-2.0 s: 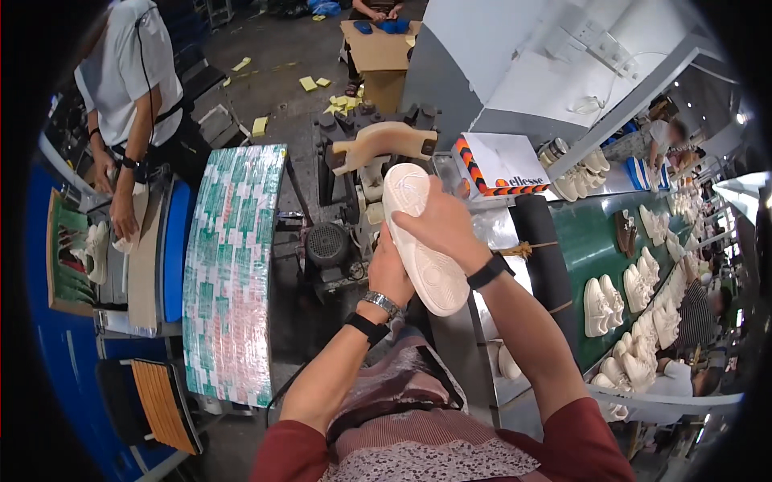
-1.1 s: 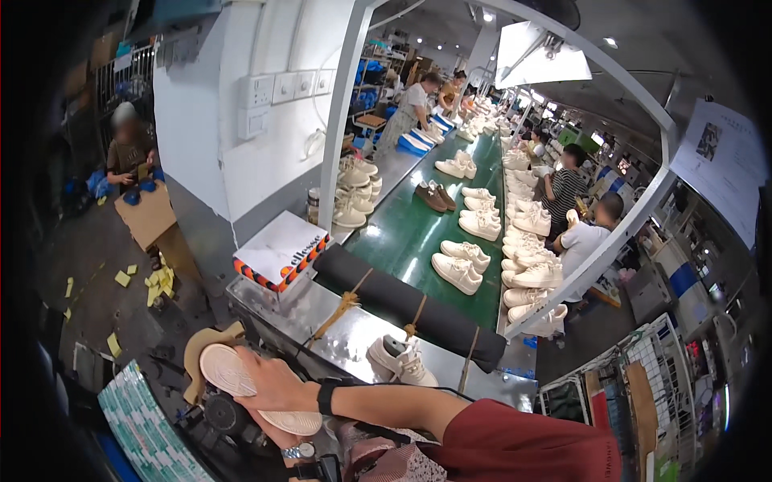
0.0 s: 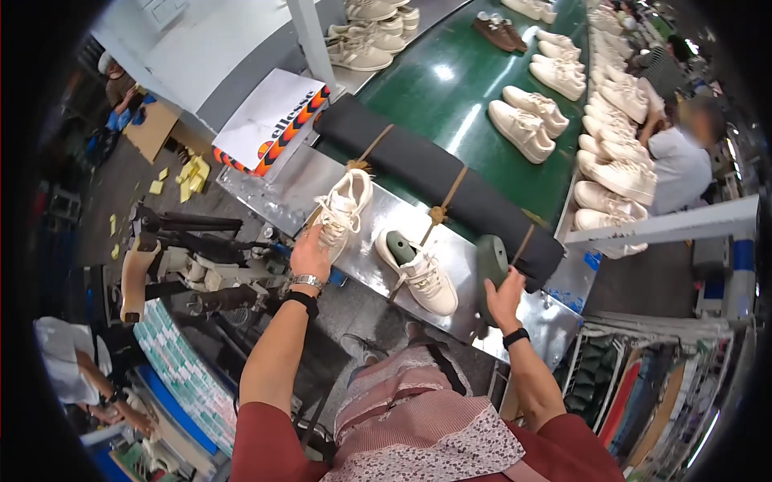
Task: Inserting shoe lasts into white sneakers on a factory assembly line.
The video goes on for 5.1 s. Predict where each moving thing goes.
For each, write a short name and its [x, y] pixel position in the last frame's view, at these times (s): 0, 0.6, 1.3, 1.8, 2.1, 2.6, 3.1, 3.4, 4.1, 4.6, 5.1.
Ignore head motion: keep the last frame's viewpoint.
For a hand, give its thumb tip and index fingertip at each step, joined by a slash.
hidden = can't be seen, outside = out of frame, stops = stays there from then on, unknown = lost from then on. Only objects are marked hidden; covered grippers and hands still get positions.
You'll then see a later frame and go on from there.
white sneaker: [341, 213] [342, 216] [342, 216] [342, 216] [342, 216] [342, 216] [335, 208] [432, 149] [527, 120] stops
white sneaker: [420, 276] [308, 313] [229, 311] [232, 311] [238, 320] [326, 386] [366, 239] [446, 189] [522, 141] stops
green shoe last: [491, 275] [488, 287] [488, 287] [488, 287] [488, 287] [488, 287] [488, 287] [470, 284] [481, 330] [506, 413] hidden
green shoe last: [401, 248] hidden hidden hidden hidden [214, 339] [513, 265] [479, 274] [461, 354] [489, 429] hidden
left hand: [325, 252]/[317, 225] [276, 329]/[303, 299] [222, 324]/[233, 285] [214, 327]/[226, 289] [219, 341]/[236, 306] [320, 386]/[310, 370] [370, 247]/[343, 210] [442, 198]/[447, 152] [451, 341]/[450, 327] [481, 416]/[496, 403] [460, 406]/[468, 391]
right hand: [481, 278]/[508, 260] [324, 271]/[326, 233] [200, 327]/[166, 272] [211, 343]/[176, 286] [222, 359]/[193, 304] [216, 360]/[217, 318] [503, 283]/[529, 268] [452, 294]/[475, 260] [468, 357]/[467, 354] [494, 430]/[495, 431] [500, 387]/[494, 385]

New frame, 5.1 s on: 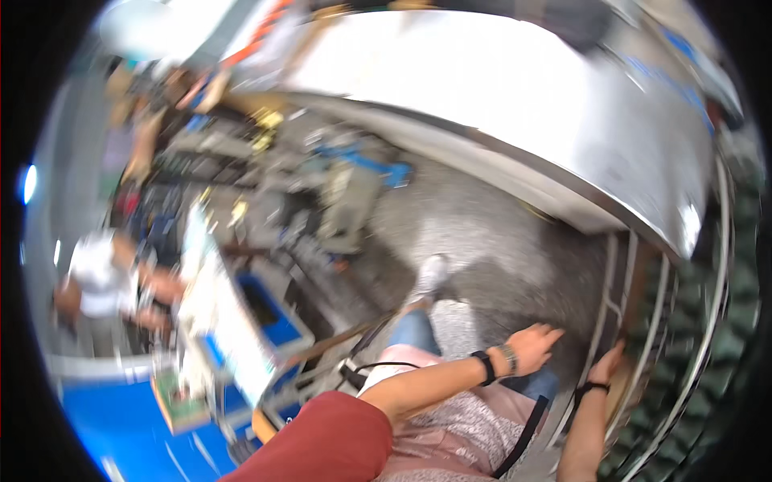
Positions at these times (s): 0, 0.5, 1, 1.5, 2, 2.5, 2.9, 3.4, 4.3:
white sneaker: hidden [217, 293] [247, 317] [231, 279] [196, 128] [197, 134] [194, 135] [192, 144] [315, 26]
white sneaker: hidden [202, 275] [223, 275] [386, 52] [351, 27] stops
green shoe last: hidden [195, 297] [210, 289] [375, 21] [358, 6] stops
left hand: [546, 351]/[563, 326] [228, 309]/[206, 294] [249, 345]/[240, 334] [230, 309]/[222, 299] [216, 162]/[185, 134] [231, 155]/[206, 156] [217, 158]/[248, 129] [224, 165]/[252, 135] [337, 57]/[315, 53]
right hand: [618, 340]/[611, 338] [267, 258]/[263, 228] [226, 287]/[219, 270] [391, 51]/[394, 15] [190, 117]/[213, 90] [190, 147]/[181, 114] [187, 146]/[173, 113] [186, 153]/[169, 102] [463, 39]/[512, 11]

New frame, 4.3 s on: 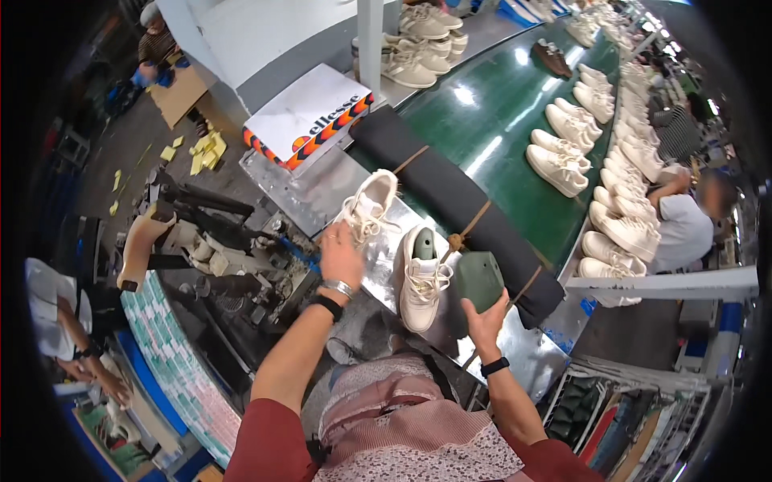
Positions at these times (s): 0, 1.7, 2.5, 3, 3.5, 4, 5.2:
white sneaker: [365, 211] [359, 219] [359, 219] [356, 207] [542, 165] [565, 163] [565, 163]
white sneaker: [421, 280] [244, 294] [304, 386] [377, 248] [527, 205] [547, 186] [547, 186]
green shoe last: [480, 281] hidden [483, 309] [483, 309] [464, 326] [465, 362] hidden
green shoe last: [423, 245] hidden [217, 313] [512, 285] [472, 300] [462, 379] hidden
left hand: [365, 245]/[344, 223] [254, 310]/[293, 294] [292, 392]/[287, 368] [386, 249]/[369, 226] [523, 214]/[531, 178] [438, 370]/[449, 343] [323, 433]/[317, 421]
right hand: [466, 301]/[501, 286] [220, 310]/[180, 263] [202, 328]/[218, 295] [498, 306]/[531, 295] [445, 332]/[452, 299] [451, 386]/[458, 385] [427, 410]/[434, 400]

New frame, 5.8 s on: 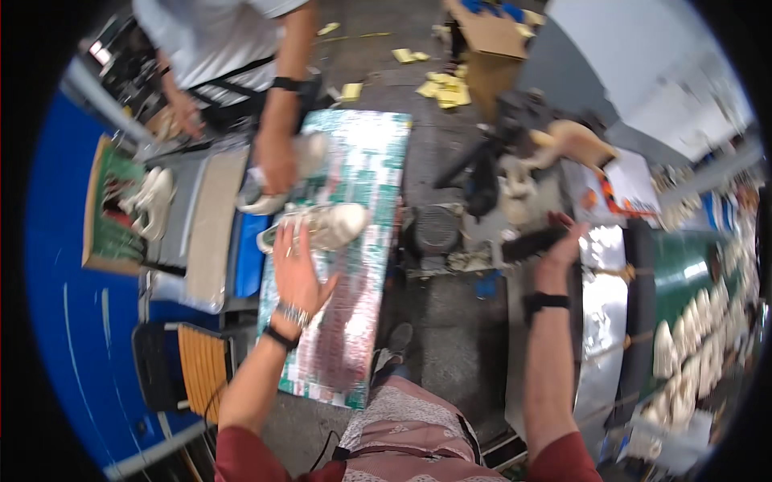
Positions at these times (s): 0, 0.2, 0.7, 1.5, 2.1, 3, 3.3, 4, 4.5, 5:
white sneaker: [316, 229] [306, 236] [440, 317] [588, 255] [580, 273] [498, 357] [614, 284] stops
white sneaker: [285, 176] [285, 176] [285, 176] [285, 176] [285, 176] [285, 176] [285, 176] [327, 189] [335, 231] [613, 319]
green shoe last: hidden hidden hidden hidden hidden [584, 283] [620, 331] [607, 353] stops
left hand: [334, 273]/[304, 224] [301, 247]/[294, 205] [406, 326]/[424, 299] [562, 286]/[560, 245] [545, 271]/[567, 263] [481, 366]/[452, 343] [567, 298]/[578, 267] [347, 227]/[367, 179] [326, 247]/[324, 216] [544, 321]/[578, 283]
right hand: [586, 223]/[559, 215] [568, 214]/[542, 211] [523, 324]/[493, 325] [574, 259]/[598, 207] [566, 279]/[606, 231] [588, 264]/[552, 264] [614, 341]/[610, 328] [565, 395]/[590, 390] [536, 384]/[545, 380] [610, 310]/[603, 266]

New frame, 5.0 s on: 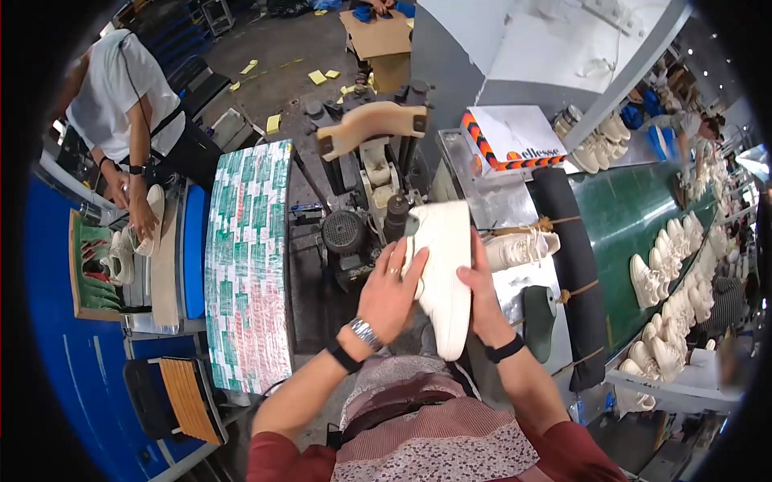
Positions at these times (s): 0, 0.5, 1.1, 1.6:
white sneaker: [440, 277] [411, 225] [422, 240] [408, 299]
left hand: [409, 293]/[424, 249] [418, 249]/[383, 210] [390, 229]/[428, 218] [377, 294]/[413, 289]
right hand: [461, 270]/[466, 227] [381, 227]/[404, 164] [400, 255]/[438, 189] [454, 295]/[465, 259]

